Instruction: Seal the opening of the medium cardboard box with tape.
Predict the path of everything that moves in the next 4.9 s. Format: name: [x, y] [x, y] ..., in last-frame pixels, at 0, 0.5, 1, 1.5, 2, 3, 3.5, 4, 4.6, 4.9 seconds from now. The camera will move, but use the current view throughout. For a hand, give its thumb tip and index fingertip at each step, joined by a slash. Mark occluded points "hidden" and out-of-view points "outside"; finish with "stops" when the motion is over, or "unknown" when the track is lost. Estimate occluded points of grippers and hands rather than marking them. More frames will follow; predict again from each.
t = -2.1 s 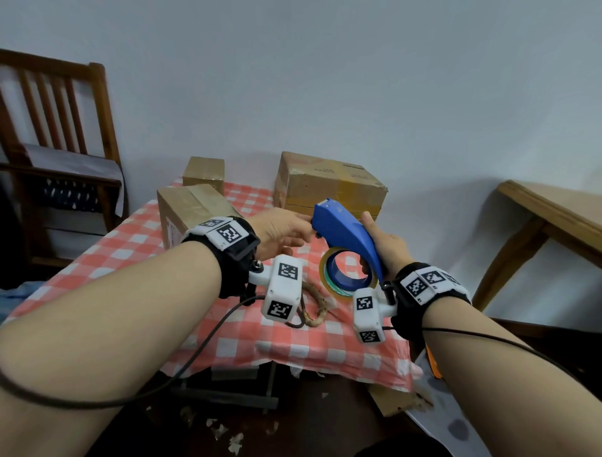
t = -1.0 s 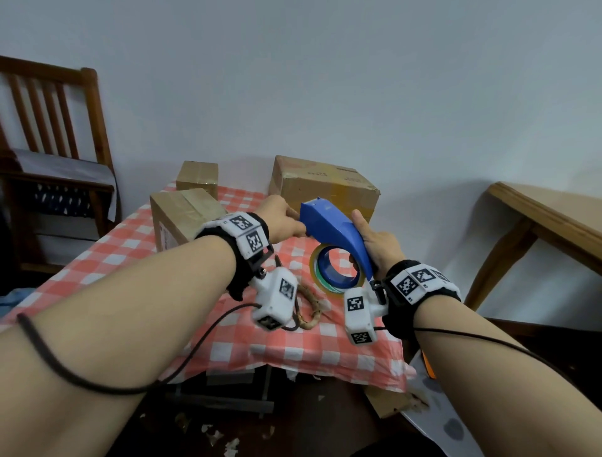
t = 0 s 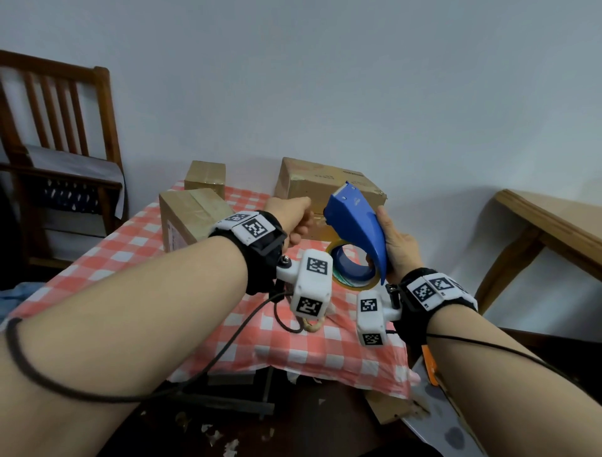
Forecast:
blue tape dispenser with tape roll: [357, 235] [367, 237] [361, 234] [358, 235] [372, 242] [367, 245] [360, 240] [351, 233] [342, 225] [342, 225]
left hand: [306, 214]/[310, 218] [336, 227]/[340, 218] [336, 218]/[330, 217] [323, 219]/[320, 227] [329, 211]/[332, 226] [339, 224]/[331, 225] [333, 224]/[327, 230] [322, 223]/[320, 220] [312, 220]/[310, 221] [311, 217]/[306, 214]
right hand: [376, 207]/[372, 238] [385, 209]/[376, 238] [380, 207]/[373, 239] [374, 208]/[370, 238] [395, 214]/[380, 247] [380, 217]/[370, 242] [379, 213]/[367, 243] [378, 208]/[363, 237] [372, 204]/[358, 236] [371, 207]/[356, 236]

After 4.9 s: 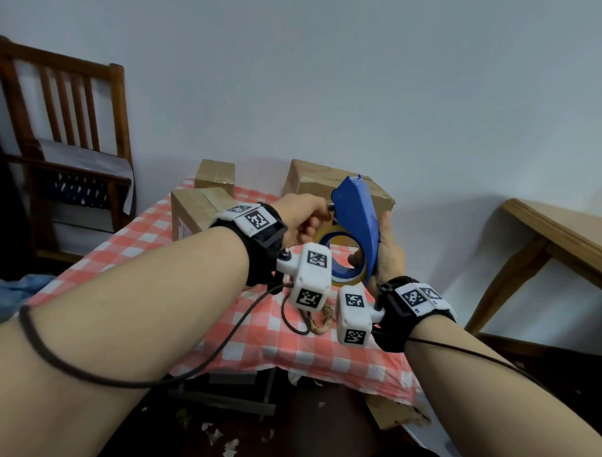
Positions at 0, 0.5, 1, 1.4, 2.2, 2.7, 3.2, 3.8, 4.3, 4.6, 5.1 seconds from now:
blue tape dispenser with tape roll: [354, 229] [350, 227] [348, 224] [354, 223] [351, 225] [347, 227] [344, 230] [359, 234] [368, 239] stops
left hand: [323, 220]/[320, 217] [338, 219]/[328, 222] [335, 217]/[328, 219] [340, 208]/[328, 219] [325, 217]/[338, 203] [331, 206]/[327, 192] [317, 210]/[319, 209] [343, 210]/[338, 215] [344, 221]/[344, 229] [340, 221]/[341, 225] [340, 215]/[335, 215]
right hand: [383, 212]/[367, 241] [379, 210]/[358, 240] [381, 205]/[362, 235] [386, 205]/[366, 233] [383, 206]/[362, 231] [379, 204]/[358, 237] [367, 203]/[346, 232] [382, 204]/[360, 219] [382, 221]/[378, 230] [381, 218]/[376, 229] [379, 218]/[374, 236]

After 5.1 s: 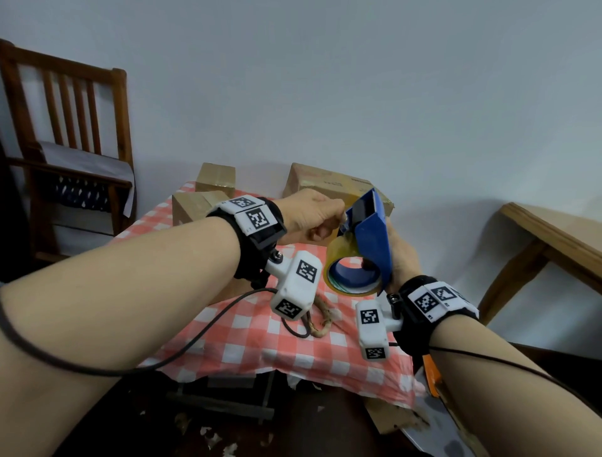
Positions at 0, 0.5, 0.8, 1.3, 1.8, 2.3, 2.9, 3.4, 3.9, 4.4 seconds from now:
blue tape dispenser with tape roll: [362, 243] [360, 245] [361, 242] [360, 242] [357, 244] [363, 251] [362, 250] [350, 245] [354, 255] [363, 258]
left hand: [339, 219]/[335, 220] [340, 220]/[338, 225] [328, 228]/[330, 235] [325, 222]/[325, 229] [316, 224]/[313, 236] [321, 244]/[307, 249] [313, 237]/[313, 242] [313, 209]/[310, 220] [295, 206]/[287, 215] [287, 192]/[275, 203]
right hand: [378, 222]/[373, 240] [383, 220]/[371, 246] [379, 213]/[373, 244] [378, 212]/[375, 242] [373, 211]/[375, 243] [375, 215]/[387, 246] [382, 215]/[389, 250] [360, 213]/[370, 253] [360, 222]/[374, 260] [368, 227]/[384, 264]

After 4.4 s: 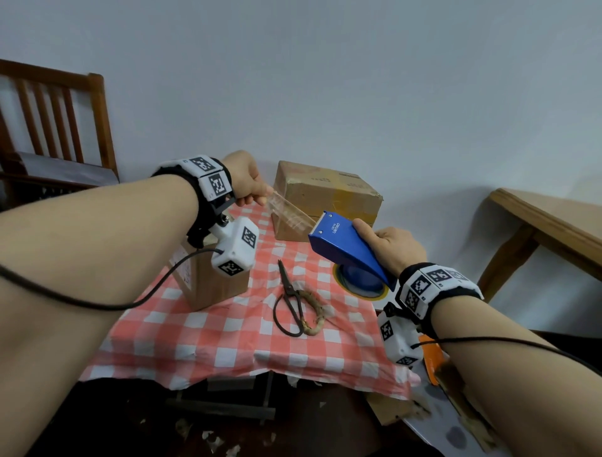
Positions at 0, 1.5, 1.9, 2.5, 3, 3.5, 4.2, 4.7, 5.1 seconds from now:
blue tape dispenser with tape roll: [351, 253] [316, 265] stops
strip of clear tape: [291, 213] [291, 213] [280, 217] [273, 228] [259, 221] [253, 229] [227, 234] [220, 236] [234, 235]
left hand: [271, 191]/[260, 202] [267, 195]/[278, 197] [247, 207]/[264, 205] [272, 215]/[261, 219] [239, 202]/[237, 211] [249, 214]/[241, 222] [213, 234]/[206, 235] [211, 225]/[224, 222] [234, 239]/[233, 213]
right hand: [354, 222]/[373, 258] [319, 214]/[309, 225] [291, 217]/[295, 217] [288, 224]/[292, 220] [277, 222]/[282, 222] [268, 227]/[265, 226] [241, 227]/[241, 230] [230, 226]/[232, 225] [237, 223]/[241, 228]

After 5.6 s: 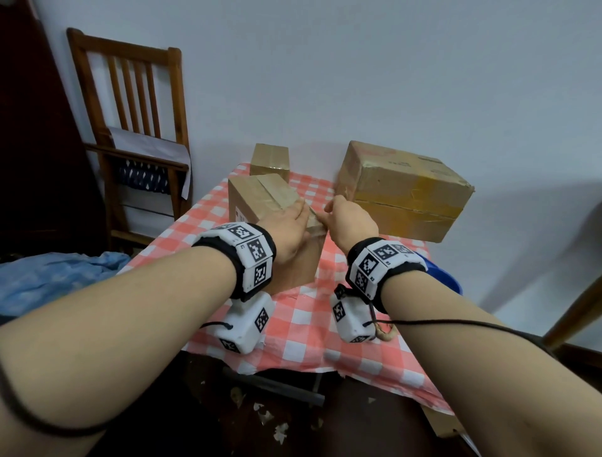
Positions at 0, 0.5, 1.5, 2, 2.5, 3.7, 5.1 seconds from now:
left hand: [307, 231]/[303, 200] [310, 229]/[305, 203] [309, 228]/[307, 209] [304, 231]/[299, 215] [292, 238]/[288, 222] [303, 230]/[288, 233] [302, 233]/[291, 203]
right hand: [316, 209]/[328, 211] [311, 230]/[312, 220] [316, 215]/[314, 225] [317, 216]/[319, 233] [286, 213]/[306, 215] [311, 238]/[313, 219] [298, 223]/[313, 210]

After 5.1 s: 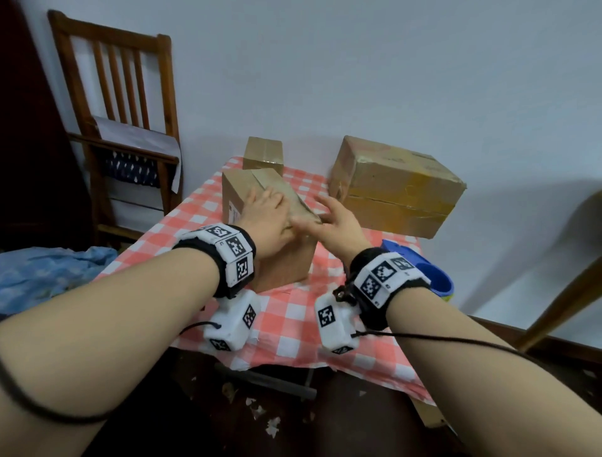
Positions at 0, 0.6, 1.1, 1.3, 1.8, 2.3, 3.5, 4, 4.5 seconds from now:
blue tape dispenser with tape roll: [421, 269] [421, 269] [421, 269] [421, 269] [443, 274] [519, 236] [358, 161] [359, 179] [360, 205]
left hand: [296, 228]/[285, 198] [302, 233]/[279, 187] [291, 235]/[289, 185] [310, 221]/[302, 222] [303, 226]/[295, 230] [346, 157]/[350, 212] [230, 196]/[227, 203] [251, 209]/[244, 220] [323, 228]/[309, 217]
right hand: [293, 218]/[307, 205] [288, 233]/[301, 219] [336, 242]/[330, 215] [397, 245]/[395, 231] [415, 276]/[417, 278] [412, 189]/[402, 224] [344, 144]/[364, 166] [340, 168]/[362, 189] [337, 190]/[353, 217]

